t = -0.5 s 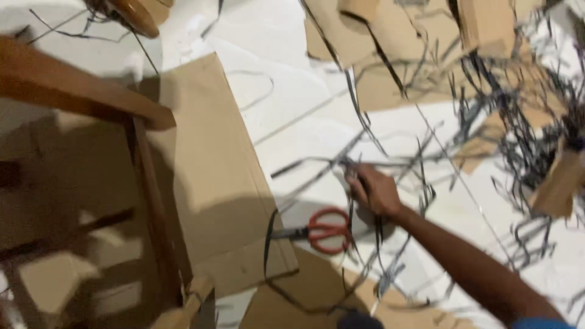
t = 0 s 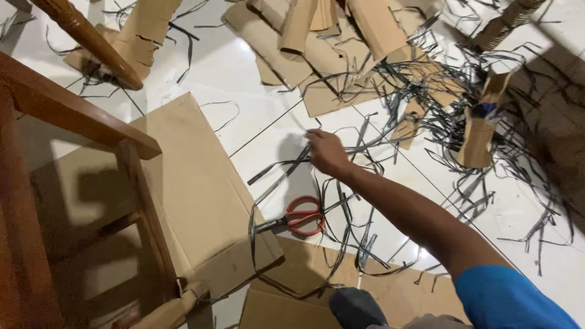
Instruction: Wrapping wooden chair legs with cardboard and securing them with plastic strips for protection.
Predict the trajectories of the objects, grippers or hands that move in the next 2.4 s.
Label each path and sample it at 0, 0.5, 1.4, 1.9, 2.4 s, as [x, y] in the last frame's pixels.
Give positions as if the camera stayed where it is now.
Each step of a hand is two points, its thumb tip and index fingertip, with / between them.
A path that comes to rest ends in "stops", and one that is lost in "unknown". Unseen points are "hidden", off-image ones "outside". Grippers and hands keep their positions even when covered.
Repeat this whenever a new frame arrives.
black plastic strip: [278, 181] [276, 198] [282, 199] [291, 236] hidden
right hand: [309, 144]/[305, 137] [310, 71]/[307, 77] [392, 173]/[387, 169] [372, 272]/[373, 273] [552, 128]/[562, 104]

